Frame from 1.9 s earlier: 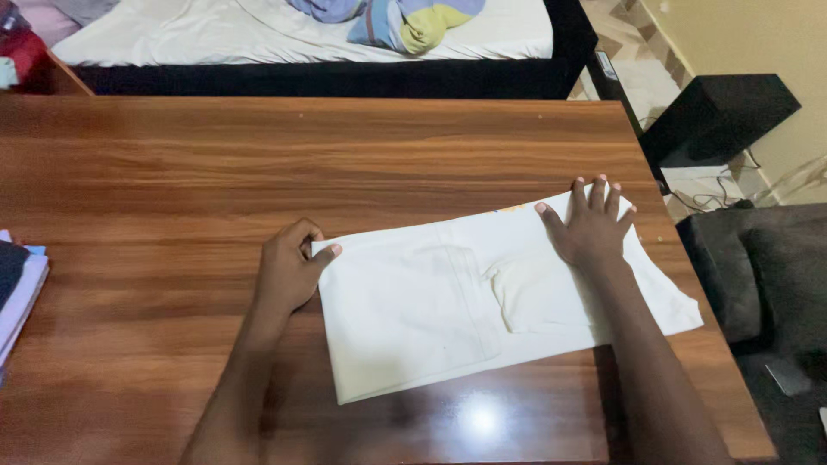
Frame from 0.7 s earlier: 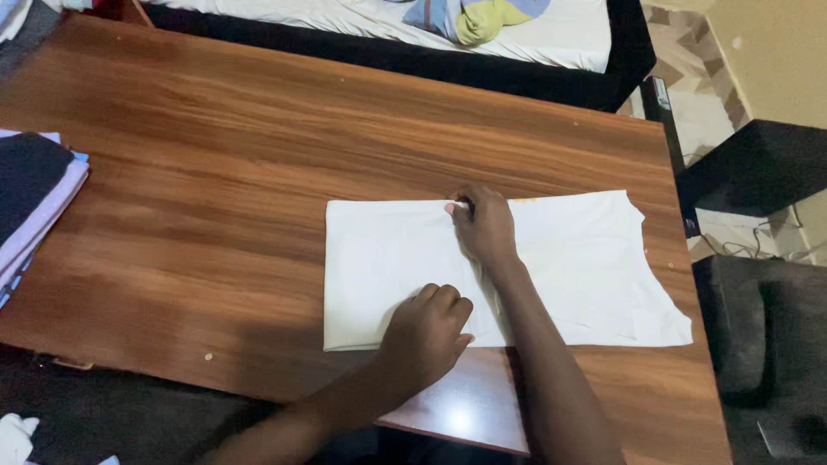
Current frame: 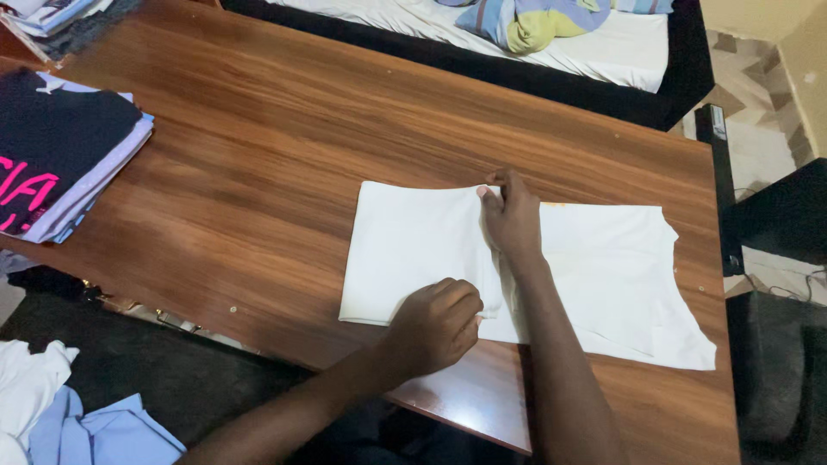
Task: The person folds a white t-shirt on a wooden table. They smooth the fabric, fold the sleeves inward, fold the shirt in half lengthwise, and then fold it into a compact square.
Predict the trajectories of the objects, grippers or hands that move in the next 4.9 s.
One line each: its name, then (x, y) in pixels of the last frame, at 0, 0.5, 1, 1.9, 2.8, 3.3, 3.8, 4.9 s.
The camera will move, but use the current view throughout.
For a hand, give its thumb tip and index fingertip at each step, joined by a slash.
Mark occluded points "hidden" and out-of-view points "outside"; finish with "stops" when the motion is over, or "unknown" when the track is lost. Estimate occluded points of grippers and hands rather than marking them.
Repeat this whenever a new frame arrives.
white t-shirt with chest logo: (523, 275) (521, 272) (518, 268) (514, 268) (515, 279) (506, 282) (498, 276) (522, 273)
left hand: (477, 318)/(476, 312) (475, 321)/(474, 312) (475, 327)/(475, 319) (472, 332)/(475, 323) (379, 197)/(371, 182) (369, 185)/(350, 175) (362, 181)/(354, 168) (419, 277)/(428, 238)
right hand: (481, 186)/(494, 179) (476, 200)/(496, 177) (480, 197)/(504, 179) (435, 219)/(457, 183) (429, 221)/(475, 186) (343, 284)/(354, 227) (328, 319)/(328, 260) (437, 225)/(480, 186)

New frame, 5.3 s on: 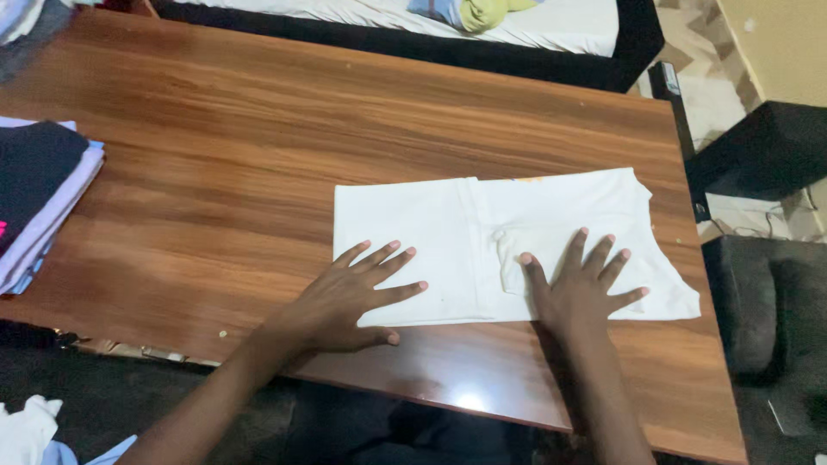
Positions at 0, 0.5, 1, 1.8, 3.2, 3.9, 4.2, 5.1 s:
white t-shirt with chest logo: (504, 252) (511, 251) (533, 270) (530, 264) (524, 294) (566, 321) (542, 278) (538, 281)
left hand: (402, 344)/(425, 286) (489, 394)/(483, 329) (446, 345)/(451, 303) (517, 318)/(503, 264) (391, 375)/(417, 366) (487, 272)/(496, 245) (516, 187)/(512, 179) (508, 194)/(502, 162)
right hand: (523, 255)/(584, 229) (546, 254)/(573, 206) (462, 398)/(491, 315) (505, 339)/(548, 298) outside/(548, 461) (723, 357)/(751, 338) (636, 237)/(645, 225) (629, 242)/(646, 232)

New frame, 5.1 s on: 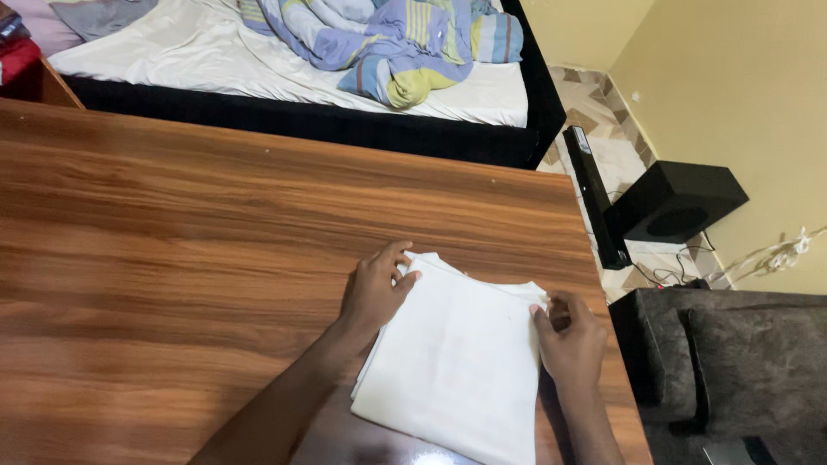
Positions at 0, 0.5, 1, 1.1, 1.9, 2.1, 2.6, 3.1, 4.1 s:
left hand: (417, 274)/(409, 243) (469, 368)/(438, 307) (384, 381)/(365, 361) (382, 383)/(362, 373) (372, 368)/(369, 381) (374, 362)/(371, 371) (375, 366)/(367, 369) (379, 369)/(366, 381) (396, 359)/(381, 310)
right hand: (535, 309)/(549, 298) (463, 350)/(481, 309) (498, 382)/(524, 351) (513, 412)/(541, 382) (525, 432)/(523, 436) (529, 432)/(529, 434) (530, 431)/(537, 431) (530, 431)/(534, 438) (484, 396)/(516, 356)

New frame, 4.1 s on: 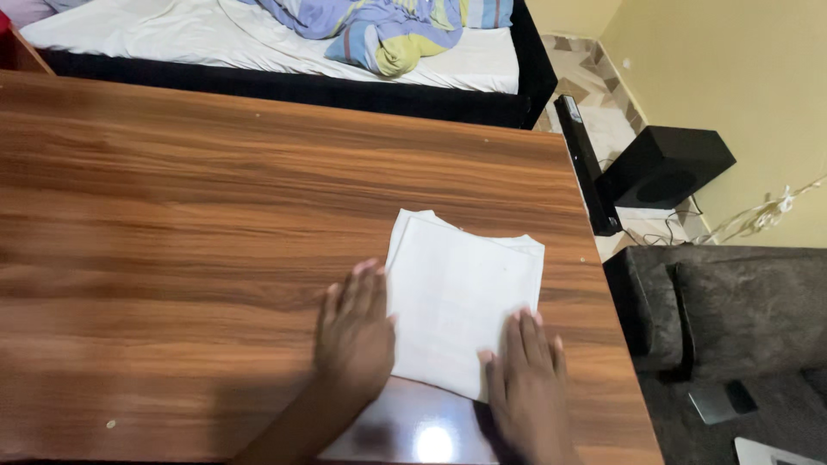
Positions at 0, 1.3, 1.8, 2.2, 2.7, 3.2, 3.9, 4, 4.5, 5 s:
white t-shirt with chest logo: (459, 305) (450, 305) (452, 306) (456, 308) (459, 326) (410, 335) (405, 369) (398, 389) (365, 430) (362, 331)
left hand: (402, 314)/(387, 268) (496, 347)/(463, 380) (478, 332)/(451, 358) (524, 458)/(519, 388) (425, 400)/(402, 372) outside/(429, 402) (289, 444)/(331, 419) (287, 461)/(321, 436) (253, 380)/(226, 325) (264, 315)/(245, 288)
right hand: (487, 349)/(518, 312) (472, 270)/(492, 235) (475, 270)/(494, 235) (481, 275)/(501, 240) (520, 374)/(531, 366) (490, 398)/(501, 344) outside/(469, 457) outside (493, 399)/(515, 372) (454, 274)/(475, 242)

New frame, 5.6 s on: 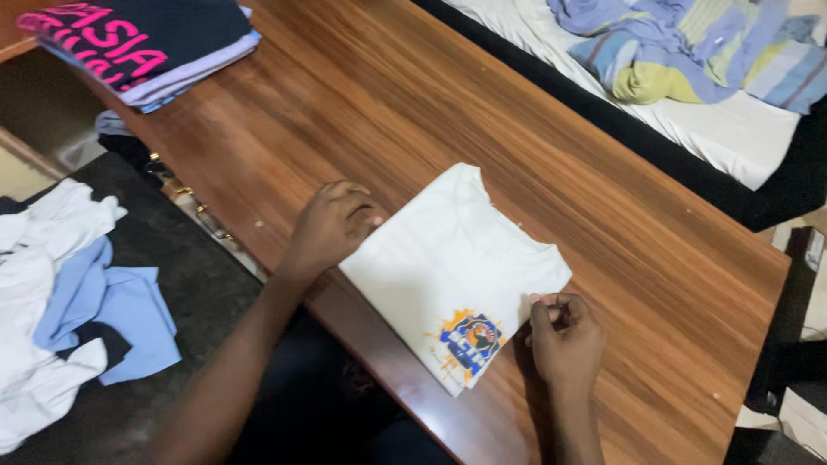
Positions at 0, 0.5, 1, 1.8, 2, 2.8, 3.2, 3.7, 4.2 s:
white t-shirt with chest logo: (452, 274) (433, 259) (425, 253) (430, 244) (432, 243) (438, 236) (451, 225) (441, 246) (403, 263)
left hand: (379, 219)/(371, 207) (362, 229)/(345, 224) (360, 213)/(360, 222) (352, 215)/(353, 212) (351, 213)/(349, 212) (415, 243)/(417, 200) (391, 233)/(381, 187) (385, 225)/(370, 203) (340, 223)/(357, 215)
right hand: (536, 301)/(543, 304) (452, 330)/(458, 348) (449, 347)/(460, 358) (462, 340)/(469, 349) (464, 340)/(471, 349) (428, 291)/(482, 273) (444, 317)/(501, 305) (491, 328)/(484, 319) (465, 329)/(451, 317)

